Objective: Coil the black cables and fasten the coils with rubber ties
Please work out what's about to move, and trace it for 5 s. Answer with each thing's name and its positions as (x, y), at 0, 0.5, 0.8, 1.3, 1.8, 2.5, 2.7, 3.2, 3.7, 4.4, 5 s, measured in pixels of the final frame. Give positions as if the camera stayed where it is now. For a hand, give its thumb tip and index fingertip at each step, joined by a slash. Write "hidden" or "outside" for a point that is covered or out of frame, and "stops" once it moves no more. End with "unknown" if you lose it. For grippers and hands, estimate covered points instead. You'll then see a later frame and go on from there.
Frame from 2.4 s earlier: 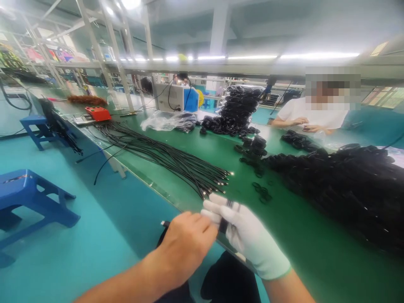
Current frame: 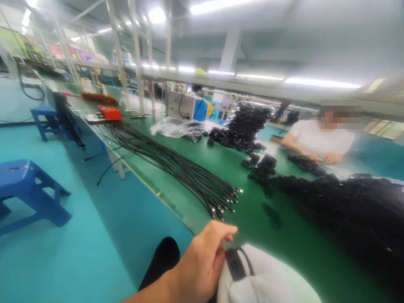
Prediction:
coiled black cable: (236, 264) (235, 265) (236, 268) (244, 245) (249, 233) (244, 227) (247, 228) (314, 220) (289, 220) (322, 218) (281, 216)
black rubber tie: hidden hidden hidden hidden hidden hidden hidden hidden hidden (261, 197) (257, 221)
left hand: (227, 252)/(241, 246) (232, 257)/(245, 260) (231, 250)/(247, 251) (231, 229)/(250, 235) (238, 216)/(244, 214) (234, 220)/(236, 218) (240, 220)/(240, 222) (264, 202)/(264, 205) (279, 210)/(297, 214) (263, 199)/(262, 199) (259, 209)/(255, 212)

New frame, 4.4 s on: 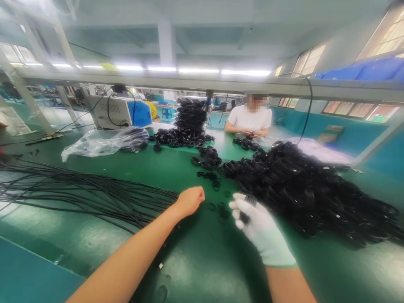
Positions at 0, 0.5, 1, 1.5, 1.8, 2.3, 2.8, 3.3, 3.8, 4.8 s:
coiled black cable: (247, 207) (212, 224) (208, 229) (195, 244) (198, 237) (204, 240) (192, 239) (191, 230) (186, 235) (185, 245)
black rubber tie: (203, 200) (191, 242) (186, 265) (198, 265) (188, 239) (191, 227) hidden hidden hidden hidden
left hand: (206, 201)/(204, 203) (190, 226)/(189, 231) (183, 279)/(185, 261) (195, 277)/(194, 243) (183, 242)/(188, 253) (187, 225)/(194, 211) (184, 227)/(195, 216) (182, 216)/(186, 220) (188, 239)/(182, 242) (184, 244)/(182, 246)
right hand: (235, 200)/(234, 196) (210, 230)/(205, 217) (196, 249)/(192, 230) (187, 264)/(190, 217) (188, 255)/(187, 235) (199, 261)/(187, 223) (201, 216)/(183, 233) (187, 244)/(184, 223) (182, 257)/(177, 231) (181, 254)/(173, 239)

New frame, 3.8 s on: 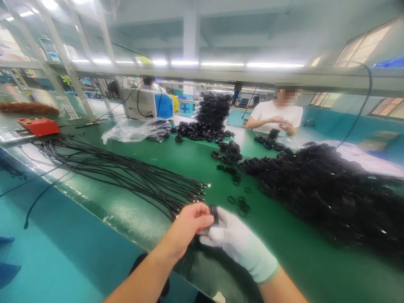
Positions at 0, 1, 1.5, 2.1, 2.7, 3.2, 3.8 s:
coiled black cable: (213, 216) (211, 225) (206, 221) (212, 222) (208, 217) (246, 185) (255, 167)
left hand: (214, 220)/(209, 222) (210, 224)/(207, 226) (197, 216)/(209, 205) (204, 209)/(214, 205) (199, 198)/(203, 193) (194, 195)/(196, 192) (194, 200)/(197, 201)
right hand: (211, 233)/(203, 212) (209, 231)/(199, 217) (206, 237)/(199, 218) (214, 224)/(203, 217) (211, 227)/(205, 213) (242, 192)/(245, 178) (246, 175)/(250, 171)

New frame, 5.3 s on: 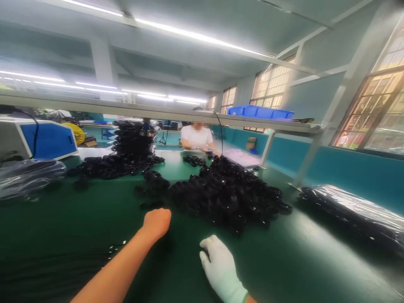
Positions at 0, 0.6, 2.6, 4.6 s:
heap of coiled black cables: (224, 194) (224, 194) (206, 169) (221, 175)
left hand: (171, 218)/(170, 220) (193, 212)/(187, 210) (187, 167)/(184, 169) (233, 206)/(222, 199)
right hand: (207, 253)/(201, 250) (215, 250)/(212, 245) (209, 169)/(202, 173) unknown

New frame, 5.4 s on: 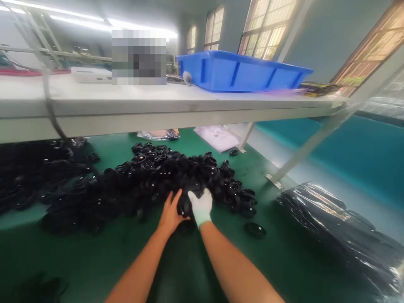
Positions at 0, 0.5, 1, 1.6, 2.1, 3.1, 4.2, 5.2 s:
heap of coiled black cables: (170, 183) (165, 179) (169, 180) (183, 183) stops
left hand: (187, 218)/(180, 192) (177, 217)/(172, 199) (182, 227)/(175, 214) outside/(154, 278) outside outside unknown
right hand: (192, 191)/(197, 186) (250, 223)/(264, 209) (217, 186)/(232, 179) (193, 285)/(196, 262) (184, 301)/(189, 271) unknown

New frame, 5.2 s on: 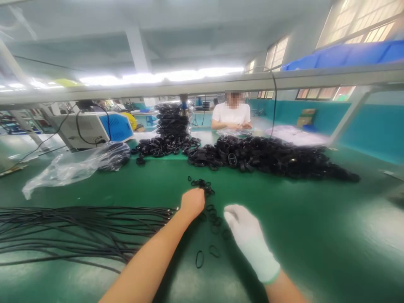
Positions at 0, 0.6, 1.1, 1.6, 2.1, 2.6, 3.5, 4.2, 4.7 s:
cluster of black rubber ties: (202, 186) (202, 186) (202, 186) (201, 186) (200, 186) (200, 186) (219, 188) (219, 200) (222, 200)
left hand: (207, 196)/(207, 199) (214, 218)/(212, 224) (203, 207)/(204, 207) (204, 192)/(203, 194) (203, 207)/(202, 213) (203, 215)/(204, 220) (222, 191)/(221, 187) (212, 192)/(210, 188) (210, 203)/(211, 205)
right hand: (229, 213)/(225, 210) (224, 216)/(224, 226) (233, 215)/(231, 211) (236, 206)/(234, 209) (223, 207)/(224, 206) (217, 215)/(217, 214) (232, 206)/(230, 204) (236, 221)/(240, 232) (240, 211)/(239, 218)

